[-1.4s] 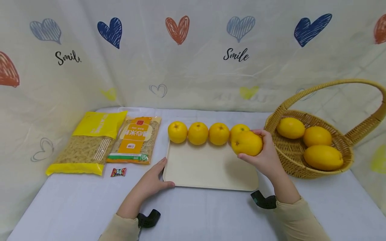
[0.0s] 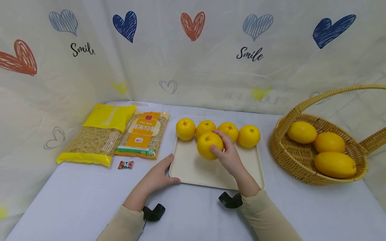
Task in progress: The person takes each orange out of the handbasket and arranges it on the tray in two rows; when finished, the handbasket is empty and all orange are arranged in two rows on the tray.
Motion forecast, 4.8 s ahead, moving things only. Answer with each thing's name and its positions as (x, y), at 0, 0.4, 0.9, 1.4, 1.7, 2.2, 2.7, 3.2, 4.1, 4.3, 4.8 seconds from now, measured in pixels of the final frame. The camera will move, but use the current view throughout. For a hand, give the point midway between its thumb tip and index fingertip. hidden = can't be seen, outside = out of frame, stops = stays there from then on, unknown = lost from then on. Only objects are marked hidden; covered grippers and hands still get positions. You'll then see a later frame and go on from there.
orange: (209, 145) (196, 146) (186, 147) (184, 147) stops
right hand: (216, 138) (203, 141) (193, 143) (191, 143) (191, 143) (201, 147) (290, 142) (336, 142) (346, 153) stops

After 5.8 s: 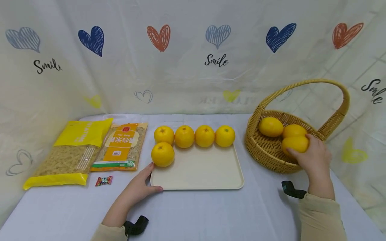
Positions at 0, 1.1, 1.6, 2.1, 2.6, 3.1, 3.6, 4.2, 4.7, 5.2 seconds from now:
orange: (297, 146) (289, 134) (285, 132) (256, 137) (208, 140) (187, 147) (185, 150) stops
right hand: (304, 140) (298, 130) (293, 129) (263, 134) (213, 139) (193, 146) (190, 149) stops

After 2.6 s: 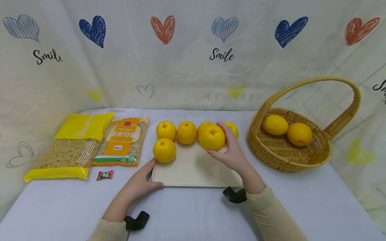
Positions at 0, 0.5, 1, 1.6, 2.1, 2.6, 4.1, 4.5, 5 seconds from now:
orange: (212, 138) (190, 144) (188, 147) stops
right hand: (217, 137) (196, 143) (193, 146) (193, 148) (193, 149) (194, 147) (301, 128) stops

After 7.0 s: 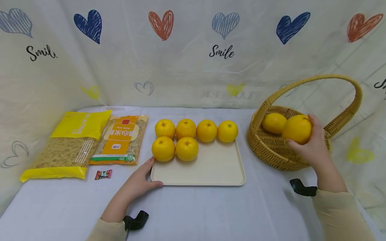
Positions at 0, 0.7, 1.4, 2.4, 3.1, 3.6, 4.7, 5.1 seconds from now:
orange: (297, 131) (282, 136) (225, 145) (211, 148) stops
right hand: (305, 126) (293, 129) (230, 142) (216, 144) (215, 145) (219, 143) (283, 128) (283, 128)

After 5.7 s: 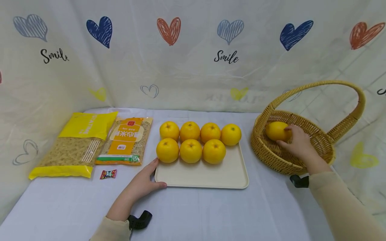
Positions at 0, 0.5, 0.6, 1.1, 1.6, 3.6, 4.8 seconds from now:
orange: (278, 131) (279, 135) (278, 135) (286, 133) (288, 134) (238, 151) (237, 152)
right hand: (287, 135) (287, 135) (287, 135) (295, 131) (296, 133) (244, 148) (251, 148)

